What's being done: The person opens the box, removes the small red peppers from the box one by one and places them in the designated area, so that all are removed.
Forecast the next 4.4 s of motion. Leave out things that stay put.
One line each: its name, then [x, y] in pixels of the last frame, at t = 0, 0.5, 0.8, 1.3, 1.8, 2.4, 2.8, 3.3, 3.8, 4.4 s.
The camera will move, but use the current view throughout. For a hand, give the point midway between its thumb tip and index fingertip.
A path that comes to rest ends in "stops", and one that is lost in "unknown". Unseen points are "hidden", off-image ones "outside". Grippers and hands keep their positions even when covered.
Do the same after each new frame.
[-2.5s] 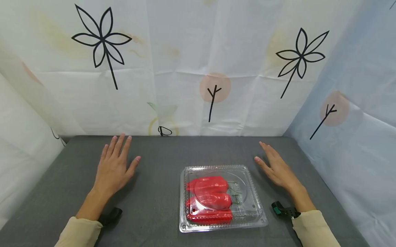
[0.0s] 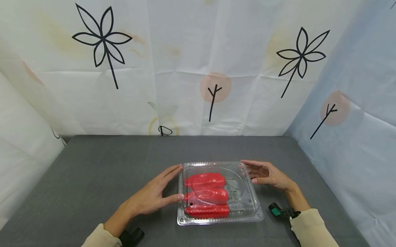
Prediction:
clear plastic clamshell box: [218, 193] [218, 191] [217, 191] [217, 191] [218, 189] [220, 182] [220, 182] [218, 181] stops
red pepper: [208, 196] [207, 194] [207, 194] [207, 194] [208, 192] [210, 183] [209, 183] [207, 182] stops
red pepper: [206, 181] [205, 179] [205, 180] [205, 180] [205, 178] [208, 171] stops

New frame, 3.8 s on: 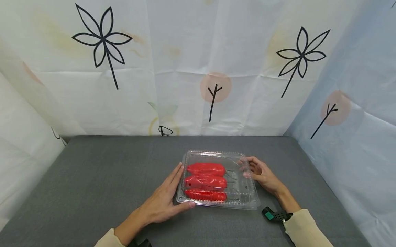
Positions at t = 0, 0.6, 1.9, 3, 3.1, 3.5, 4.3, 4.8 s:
clear plastic clamshell box: [217, 181] [217, 181] [217, 185] [216, 193] stops
red pepper: [207, 182] [206, 182] [206, 185] [206, 200] stops
red pepper: [207, 169] [206, 170] [206, 172] [205, 185] stops
left hand: [187, 184] [188, 185] [183, 176] [181, 147] [180, 146] [181, 149] [182, 152] [181, 153]
right hand: [243, 169] [243, 169] [242, 172] [242, 180] stops

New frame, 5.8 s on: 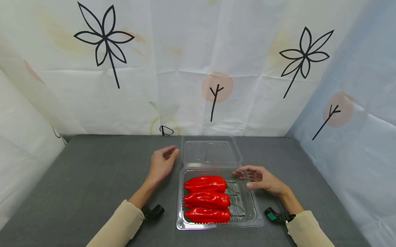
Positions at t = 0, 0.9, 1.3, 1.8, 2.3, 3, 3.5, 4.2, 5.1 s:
red pepper: [208, 200] [208, 200] [208, 200] [208, 201] [208, 196] [188, 170] [153, 148] [113, 142] [102, 153]
left hand: [176, 149] [202, 191] [204, 199] [204, 202] [205, 197] [185, 172] [148, 149] [106, 143] [94, 155]

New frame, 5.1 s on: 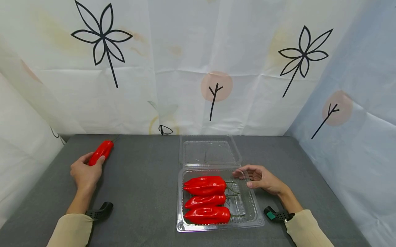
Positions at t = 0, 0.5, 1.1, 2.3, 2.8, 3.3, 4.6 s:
left hand: [93, 155] [94, 157] [94, 157] [109, 142] [138, 146] [165, 159] [200, 182]

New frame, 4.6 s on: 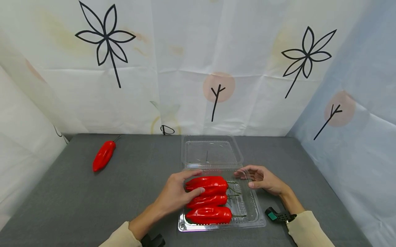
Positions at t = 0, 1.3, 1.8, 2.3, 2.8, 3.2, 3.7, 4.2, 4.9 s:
red pepper: [207, 186] [208, 187] [205, 179] [178, 163] [149, 149] [137, 148] [127, 150] [123, 154] [123, 154]
left hand: [202, 182] [209, 189] [205, 181] [177, 165] [147, 151] [133, 148] [121, 152] [118, 156] [115, 156]

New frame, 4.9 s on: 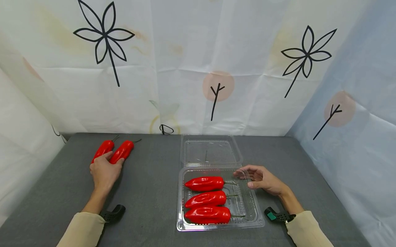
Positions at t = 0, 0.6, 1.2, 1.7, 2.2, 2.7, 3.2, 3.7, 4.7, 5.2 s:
left hand: [113, 155] [110, 156] [109, 154] [107, 151] [121, 144] [138, 145] [157, 154] [177, 169] [208, 205] [214, 215]

